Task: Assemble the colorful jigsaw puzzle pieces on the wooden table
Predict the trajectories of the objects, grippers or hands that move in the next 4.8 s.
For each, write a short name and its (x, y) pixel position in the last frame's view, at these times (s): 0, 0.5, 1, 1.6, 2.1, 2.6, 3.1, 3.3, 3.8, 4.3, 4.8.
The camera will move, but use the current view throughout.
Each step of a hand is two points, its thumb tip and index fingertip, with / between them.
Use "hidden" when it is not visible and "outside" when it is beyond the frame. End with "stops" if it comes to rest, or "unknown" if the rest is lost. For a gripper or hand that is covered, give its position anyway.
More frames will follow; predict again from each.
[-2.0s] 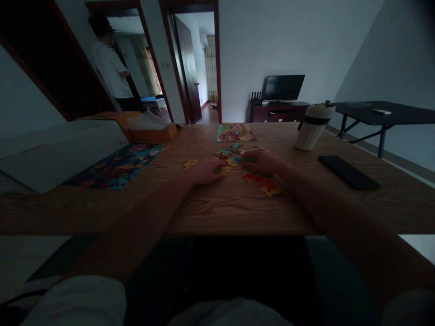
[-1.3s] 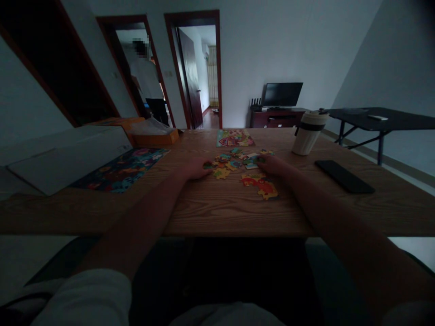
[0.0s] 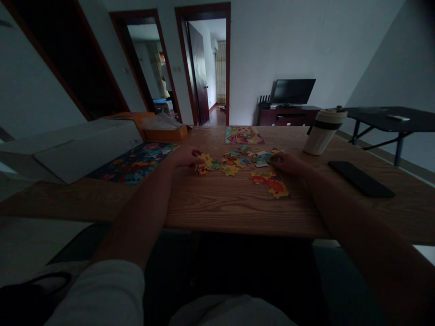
yellow multicolored puzzle piece: (203, 164) (232, 162) (221, 160) (257, 186) (260, 191) (264, 194) (265, 196) (258, 202) (227, 195) stops
orange striped puzzle piece: (208, 167) (208, 167) (208, 167) (208, 167) (208, 167) (208, 167) (208, 167) (208, 167) (204, 168) (204, 165) (212, 157)
left hand: (206, 163)/(203, 156) (234, 158)/(232, 157) (221, 158)/(219, 152) (252, 193)/(255, 186) (254, 192)/(256, 194) (257, 193)/(261, 193) (262, 200)/(268, 197) (257, 208)/(267, 200) (206, 175)/(209, 159) (204, 174)/(206, 156) (214, 171)/(215, 154)
right hand: (272, 163)/(270, 160) (244, 165)/(242, 167) (246, 173)/(243, 172) (271, 161)/(270, 162) (267, 171)/(265, 168) stops

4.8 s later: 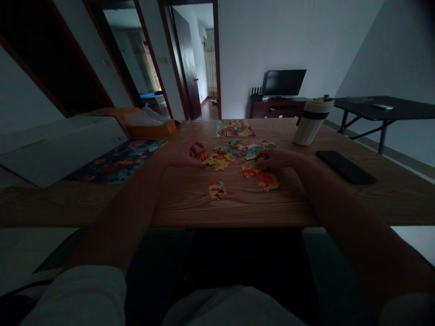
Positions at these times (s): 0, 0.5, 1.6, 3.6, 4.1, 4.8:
orange striped puzzle piece: (199, 153) (256, 186) (260, 186) (257, 186) stops
yellow puzzle piece: (220, 164) (220, 164) (220, 164) (220, 164) (220, 164) (231, 167)
left hand: (202, 167)/(204, 150) (253, 191)/(257, 182) (259, 191)/(257, 189) (214, 164)/(217, 157) (214, 165)/(217, 156) (231, 158)/(233, 156)

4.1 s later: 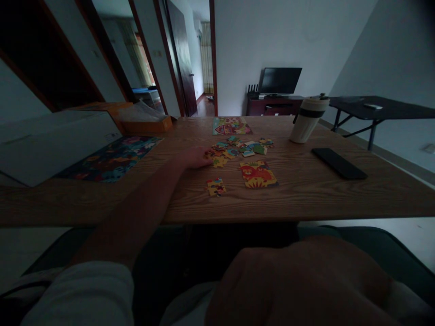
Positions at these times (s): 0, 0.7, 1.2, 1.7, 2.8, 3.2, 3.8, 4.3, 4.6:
yellow multicolored puzzle piece: (216, 187) (216, 187) (216, 187) (216, 187) (216, 187) (216, 187) (217, 187) (225, 184) (236, 182)
yellow puzzle piece: (220, 161) (229, 164) (235, 167) (237, 169) (236, 169) (233, 168) stops
left hand: (212, 162)/(215, 154) (229, 155)/(230, 153) (241, 172)/(240, 166) (241, 173)/(240, 170) (239, 171)/(240, 168) (221, 148)/(223, 146) (211, 198)/(210, 180) (222, 198)/(222, 178) (236, 193)/(233, 175)

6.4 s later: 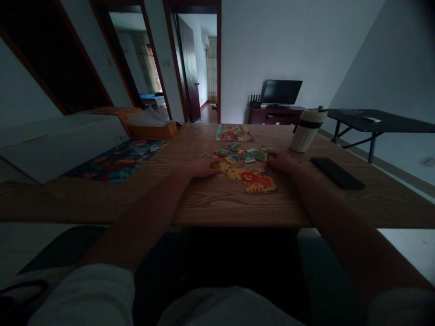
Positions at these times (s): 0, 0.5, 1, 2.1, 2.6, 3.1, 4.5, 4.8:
yellow multicolored puzzle piece: (215, 165) (214, 164) hidden hidden (194, 166) (194, 166) hidden hidden
yellow puzzle piece: (223, 167) (222, 166) (214, 167) stops
teal and red puzzle piece: hidden (223, 150) (223, 150) (222, 149) (209, 144) (203, 142) (204, 156) (203, 156)
left hand: (222, 171)/(221, 161) (218, 171)/(218, 161) (206, 168)/(216, 163) (224, 157)/(223, 150) (206, 152)/(206, 142) (203, 151)/(200, 135) (207, 165)/(207, 152) (208, 165)/(208, 152)

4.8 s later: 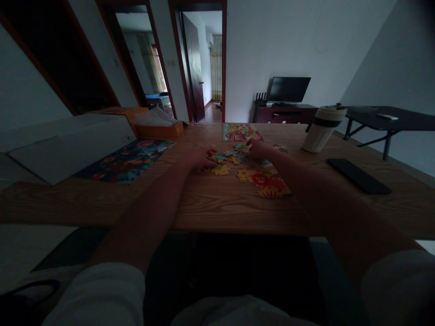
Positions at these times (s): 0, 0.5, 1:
light green and blue puzzle piece: (246, 148) (253, 146) (261, 153)
right hand: (246, 157)/(246, 146) (252, 156)/(250, 145) (264, 156)/(264, 150)

